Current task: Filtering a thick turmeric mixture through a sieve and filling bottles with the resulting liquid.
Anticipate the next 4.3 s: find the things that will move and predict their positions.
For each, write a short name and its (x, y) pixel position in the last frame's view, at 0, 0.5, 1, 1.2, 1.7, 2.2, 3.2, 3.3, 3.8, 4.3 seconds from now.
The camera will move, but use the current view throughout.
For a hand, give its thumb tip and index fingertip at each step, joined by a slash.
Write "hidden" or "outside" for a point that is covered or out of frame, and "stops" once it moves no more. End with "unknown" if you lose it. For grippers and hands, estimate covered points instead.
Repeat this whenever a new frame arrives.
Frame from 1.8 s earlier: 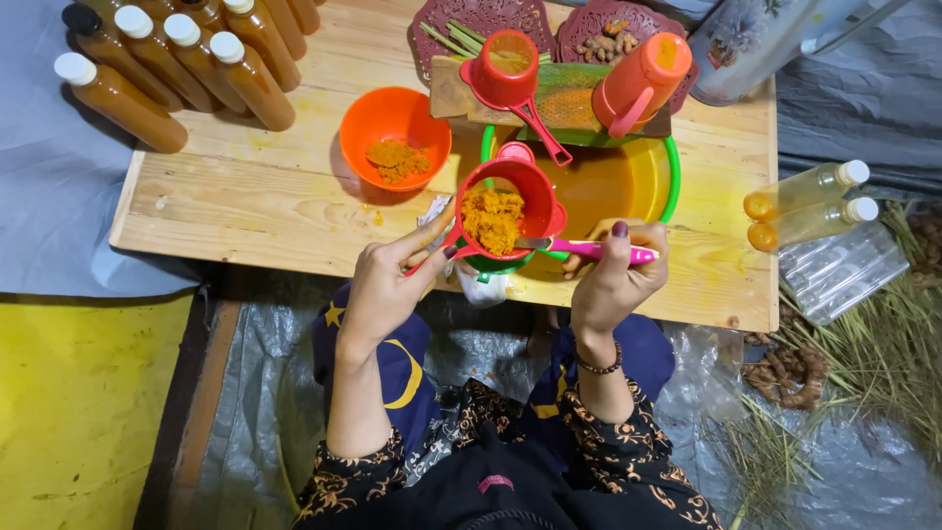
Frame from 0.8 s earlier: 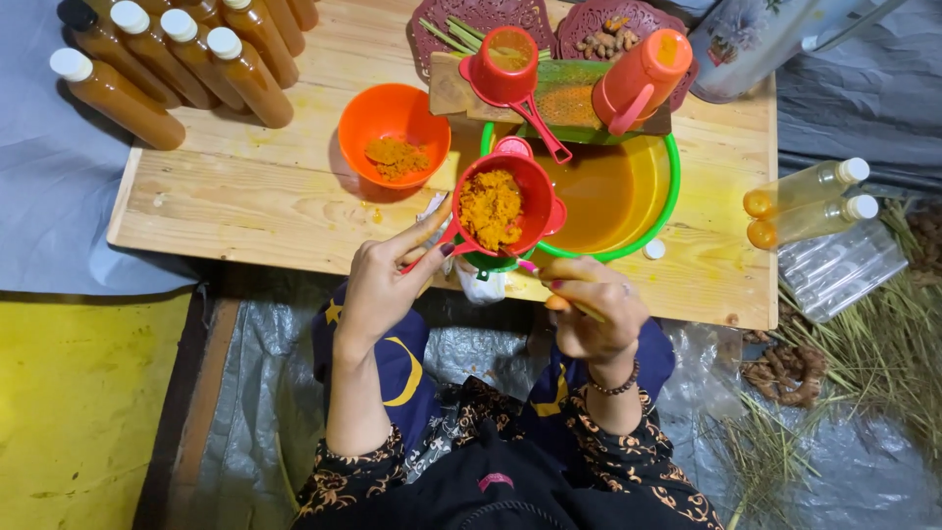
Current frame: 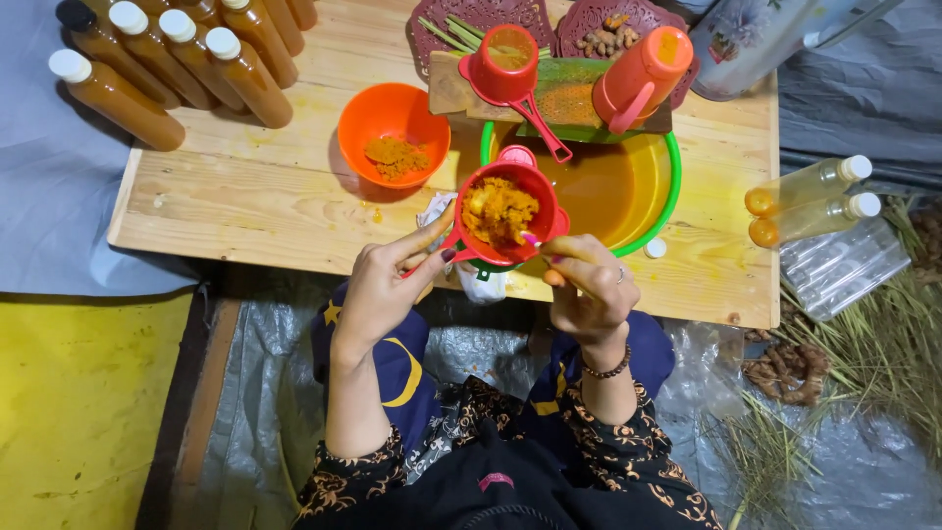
pink-handled knife: (545, 250) (540, 259) (548, 258) (556, 247) (545, 252) (538, 254) (581, 239) (568, 234) (576, 228) (564, 236)
right hand: (541, 275)/(548, 260) (545, 285)/(549, 270) (554, 288)/(555, 272) (566, 280)/(566, 262) (547, 282)/(551, 267) (541, 276)/(546, 261) (598, 279)/(606, 256) (581, 268)/(582, 249) (592, 263)/(594, 243) (583, 272)/(586, 252)

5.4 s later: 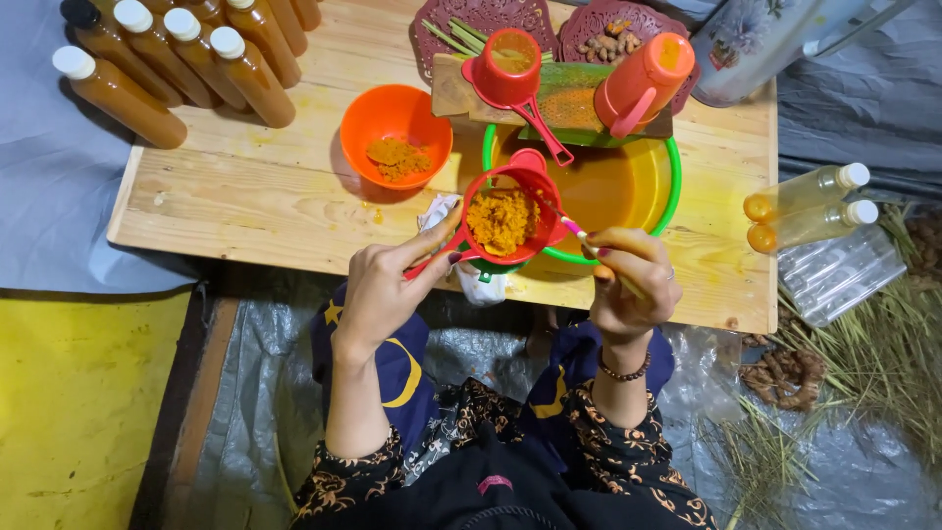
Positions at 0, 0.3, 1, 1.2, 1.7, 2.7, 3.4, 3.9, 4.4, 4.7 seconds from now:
pink-handled knife: (578, 234) (547, 246) (538, 253) (552, 237) (566, 250) (599, 245) (596, 233) (604, 232) (599, 244) (600, 241)
right hand: (593, 272)/(593, 253) (554, 277)/(557, 266) (540, 294)/(540, 272) (559, 276)/(561, 253) (614, 270)/(600, 257) (653, 242)/(633, 243) (665, 205)/(644, 221) (685, 219)/(658, 227) (643, 252)/(635, 253) (645, 261)/(635, 255)

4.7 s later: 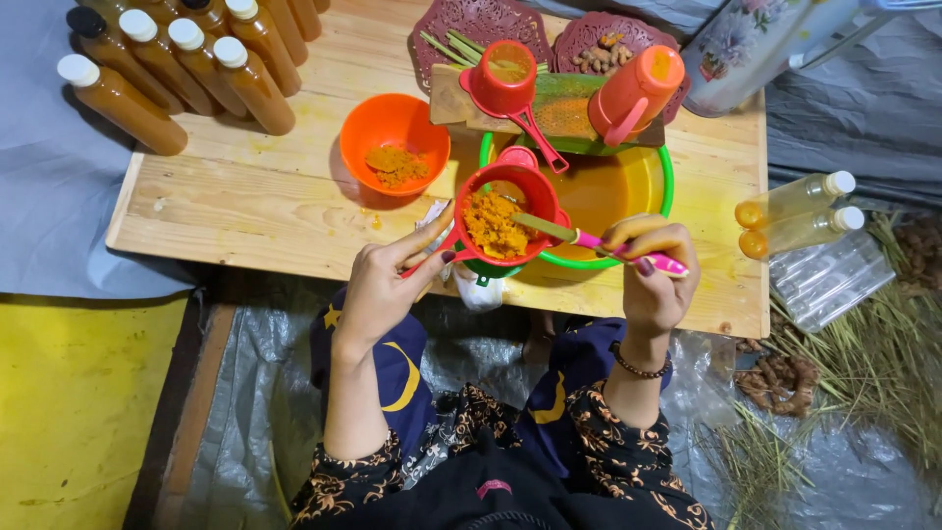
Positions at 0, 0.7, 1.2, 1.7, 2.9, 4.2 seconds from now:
red sieve with turmeric pulp: (506, 215) (505, 210) (497, 206) (502, 211) (507, 212) (491, 199)
pink-handled knife: (596, 244) (553, 258) (528, 268) (549, 279) (574, 265) (564, 84)
left hand: (445, 257)/(453, 217) (447, 255)/(452, 214) (442, 250)/(447, 206) (445, 255)/(452, 214) (450, 255)/(455, 217) (437, 246)/(440, 200)
right hand: (640, 264)/(630, 258) (559, 272)/(556, 269) (532, 301)/(530, 289) (587, 303)/(564, 291) (623, 282)/(599, 279) (556, 98)/(565, 86)

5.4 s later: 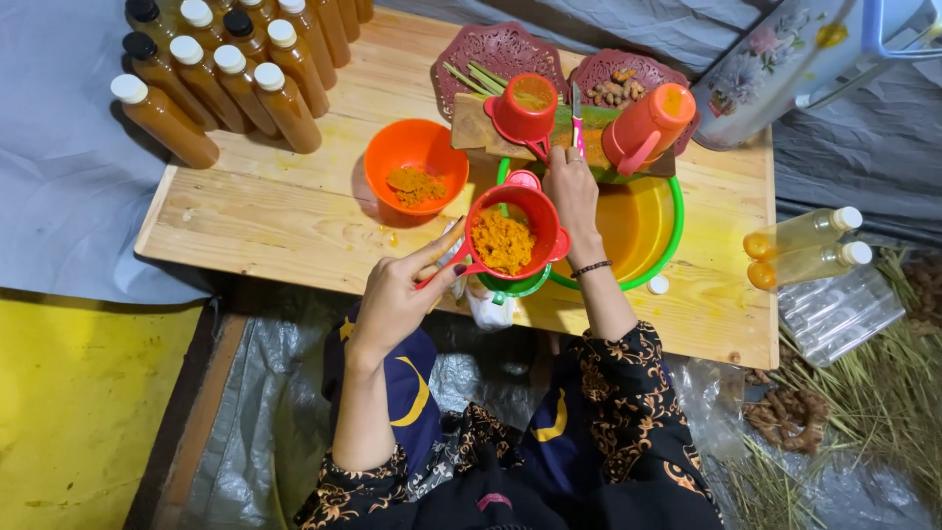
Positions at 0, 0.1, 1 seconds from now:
red long-handled strainer cup: (525, 110) (526, 108) (546, 260)
right hand: (553, 172)/(555, 163) (560, 171)/(558, 162) (603, 285)/(605, 261)

